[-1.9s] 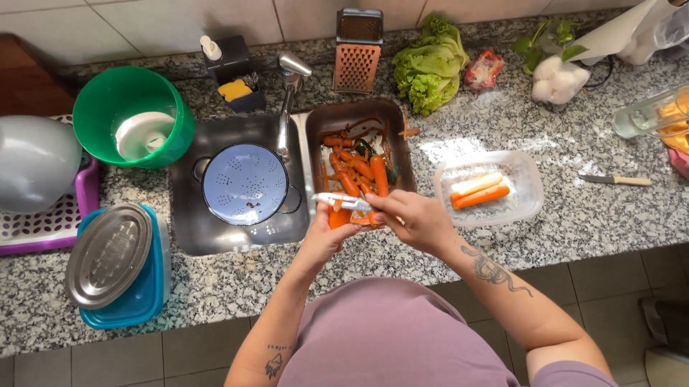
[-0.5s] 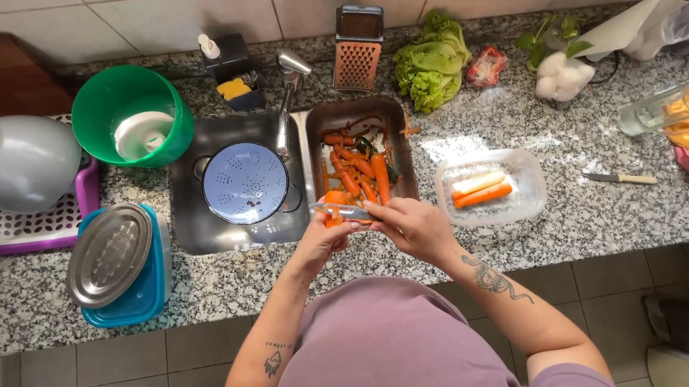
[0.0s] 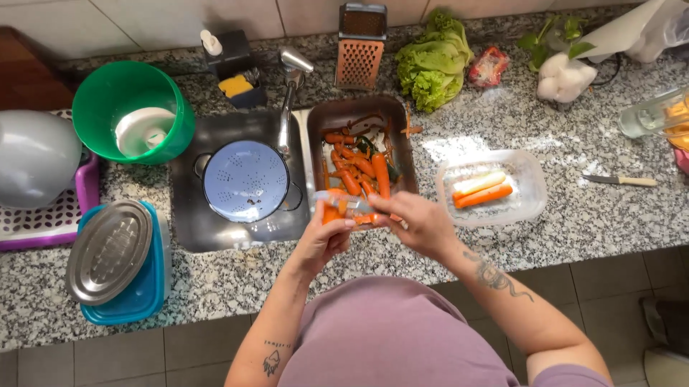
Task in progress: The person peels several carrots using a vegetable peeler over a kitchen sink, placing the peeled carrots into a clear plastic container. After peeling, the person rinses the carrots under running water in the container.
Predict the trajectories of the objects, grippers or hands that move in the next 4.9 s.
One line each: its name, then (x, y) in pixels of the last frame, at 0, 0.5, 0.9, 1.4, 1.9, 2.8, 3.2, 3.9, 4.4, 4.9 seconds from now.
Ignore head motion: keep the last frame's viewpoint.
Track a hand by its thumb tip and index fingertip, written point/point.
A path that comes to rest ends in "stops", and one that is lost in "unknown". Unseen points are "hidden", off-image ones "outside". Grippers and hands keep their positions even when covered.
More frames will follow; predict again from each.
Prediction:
vegetable peeler with black handle: (364, 205) (375, 199) (372, 188) (380, 172) (359, 210) (369, 200) (367, 207) (390, 165) (358, 187) (395, 166)
short thick carrot piece: (335, 206) (353, 207) (340, 213) (340, 212) (338, 207) (340, 213) (343, 210) (337, 212) (348, 213) (344, 209)
left hand: (353, 225)/(345, 204) (358, 217)/(362, 204) (361, 230)/(346, 192) (361, 230)/(347, 196) (362, 225)/(340, 191) (345, 217)/(341, 192) (358, 231)/(351, 197) (344, 234)/(345, 197) (370, 234)/(355, 189) (357, 236)/(353, 192)
right hand: (378, 222)/(372, 204) (361, 207)/(360, 185) (377, 206)/(373, 180) (397, 193)/(389, 168) (378, 220)/(361, 202) (385, 214)/(374, 195) (379, 221)/(367, 200) (400, 182)/(394, 164) (358, 208)/(362, 193) (404, 179)/(404, 169)

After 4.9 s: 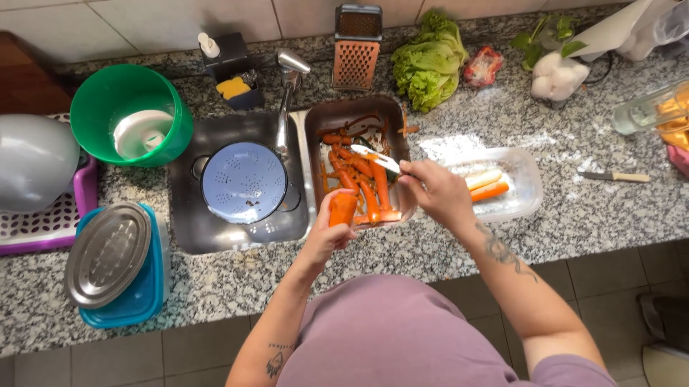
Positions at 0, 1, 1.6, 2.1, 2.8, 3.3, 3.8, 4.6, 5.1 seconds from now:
vegetable peeler with black handle: (392, 166) (361, 198) (386, 167) (369, 172) (489, 169) (491, 157) (490, 162) (401, 197) (450, 219)
short thick carrot piece: (342, 209) (338, 207) (344, 211) (352, 197) (469, 177) (458, 178) stops
tapered carrot: (378, 217) (378, 217) (378, 217) (378, 217) (378, 217) (378, 217) (360, 224) (355, 179) (374, 218)
left hand: (356, 235)/(351, 192) (341, 224)/(346, 200) (361, 230)/(346, 187) (342, 173)/(350, 179) (344, 187)/(347, 178) (343, 210)/(348, 212) (394, 228)/(394, 228) (319, 199)/(326, 197) (352, 212)/(347, 208)
right hand: (401, 178)/(401, 169) (381, 214)/(372, 204) (382, 183)/(379, 182) (354, 195)/(358, 173) (465, 175)/(490, 166) (473, 163)/(482, 156) (477, 168)/(486, 164) (403, 202)/(401, 203) (449, 226)/(448, 227)

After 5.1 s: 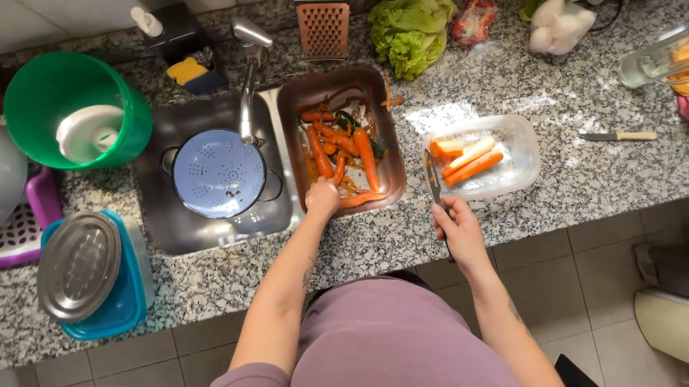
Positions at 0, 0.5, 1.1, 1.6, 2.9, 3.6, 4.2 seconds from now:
vegetable peeler with black handle: (437, 198) (462, 216) (377, 207) (368, 205) (381, 207) (383, 138) (353, 207)
long curved carrot: (339, 169) (342, 174) (337, 178) (322, 183) (324, 198) (333, 191) (321, 176)
left hand: (337, 190)/(332, 186) (343, 190)/(336, 179) (335, 176)/(336, 156) (327, 179)/(319, 157) (339, 201)/(321, 168) (336, 210)/(351, 196) (339, 214)/(328, 191)
right hand: (435, 206)/(435, 206) (459, 226)/(458, 227) (353, 214)/(361, 197) (352, 211)/(353, 201) (367, 168)/(359, 188) (383, 157)/(391, 137) (361, 220)/(359, 198)

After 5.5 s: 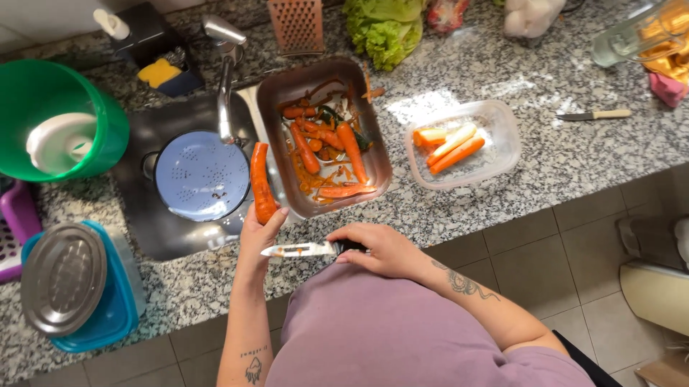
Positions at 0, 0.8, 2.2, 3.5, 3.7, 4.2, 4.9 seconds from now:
vegetable peeler with black handle: (325, 248) (309, 201) (302, 209) (330, 122) (312, 174) (327, 130) (304, 212)
long curved carrot: (261, 183) (290, 186) (272, 184) (283, 190) (274, 189) (287, 196) (273, 183)
left hand: (287, 209)/(276, 205) (309, 223)/(301, 206) (299, 215)/(291, 214) (301, 226)/(299, 215) (298, 220)/(293, 212) (298, 237)/(301, 220) (296, 225)/(289, 206)
right hand: (339, 259)/(329, 237) (331, 212)/(317, 198) (323, 213)/(314, 203) (342, 134)/(341, 124) (328, 183)/(321, 175) (336, 142)/(334, 132) (318, 221)/(311, 209)

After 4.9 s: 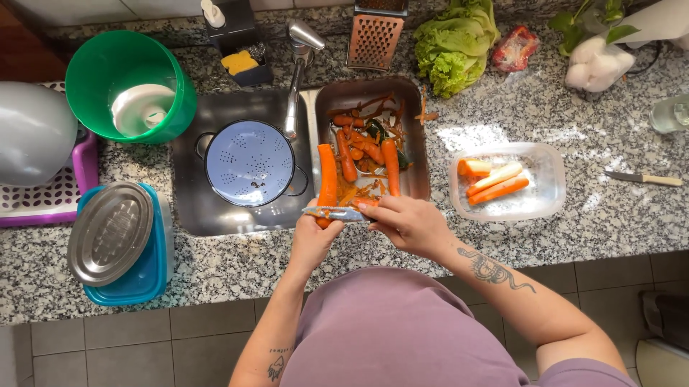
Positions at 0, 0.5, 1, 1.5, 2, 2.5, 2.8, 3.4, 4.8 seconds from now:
vegetable peeler with black handle: (357, 215) (380, 151) (381, 149) (376, 199) (379, 174) (382, 199) (380, 200) (374, 182) (374, 136)
long curved carrot: (327, 183) (331, 193) (341, 197) (344, 191) (336, 194) (349, 182) (357, 182) (336, 184) (357, 188)
left hand: (341, 226)/(337, 207) (347, 227)/(338, 211) (352, 238)/(348, 229) (355, 220)/(345, 208) (341, 225)/(335, 212) (363, 216)/(356, 207) (367, 216)/(360, 205) (352, 212)/(347, 200) (364, 222)/(359, 200)
right hand: (369, 226)/(364, 214) (393, 164)/(391, 156) (391, 162)/(391, 150) (386, 211)/(380, 197) (382, 186)/(383, 178) (395, 211)/(389, 197) (394, 212)/(388, 198) (388, 191)/(382, 177) (379, 156)/(374, 145)

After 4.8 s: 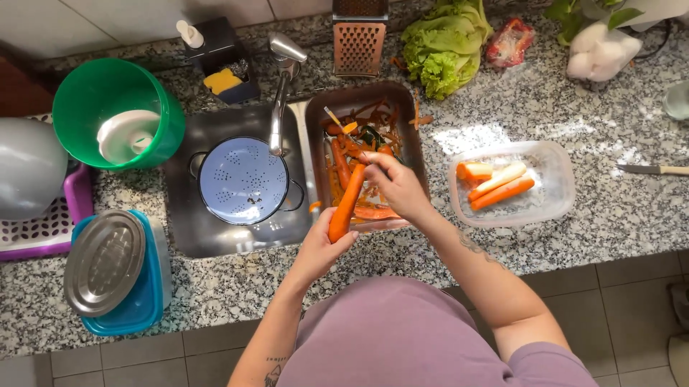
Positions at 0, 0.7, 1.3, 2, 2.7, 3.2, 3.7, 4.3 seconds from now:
vegetable peeler with black handle: (360, 147) (391, 145) (366, 184) (384, 152) (388, 144) (381, 152) (353, 201) (359, 178)
long curved carrot: (347, 202) (332, 196) (324, 196) (334, 200) (330, 196) (334, 199) (329, 194) (325, 194)
left hand: (356, 237)/(350, 214) (347, 234)/(334, 198) (344, 226)/(326, 193) (344, 235)/(328, 193) (345, 239)/(328, 194) (346, 240)/(330, 193) (337, 234)/(331, 191) (337, 234)/(326, 187)
right hand: (366, 168)/(361, 157) (403, 159)/(397, 143) (383, 198)/(372, 183) (394, 166)/(390, 156) (397, 159)/(395, 149) (391, 167)/(389, 157) (370, 214)/(360, 196) (374, 193)/(362, 174)

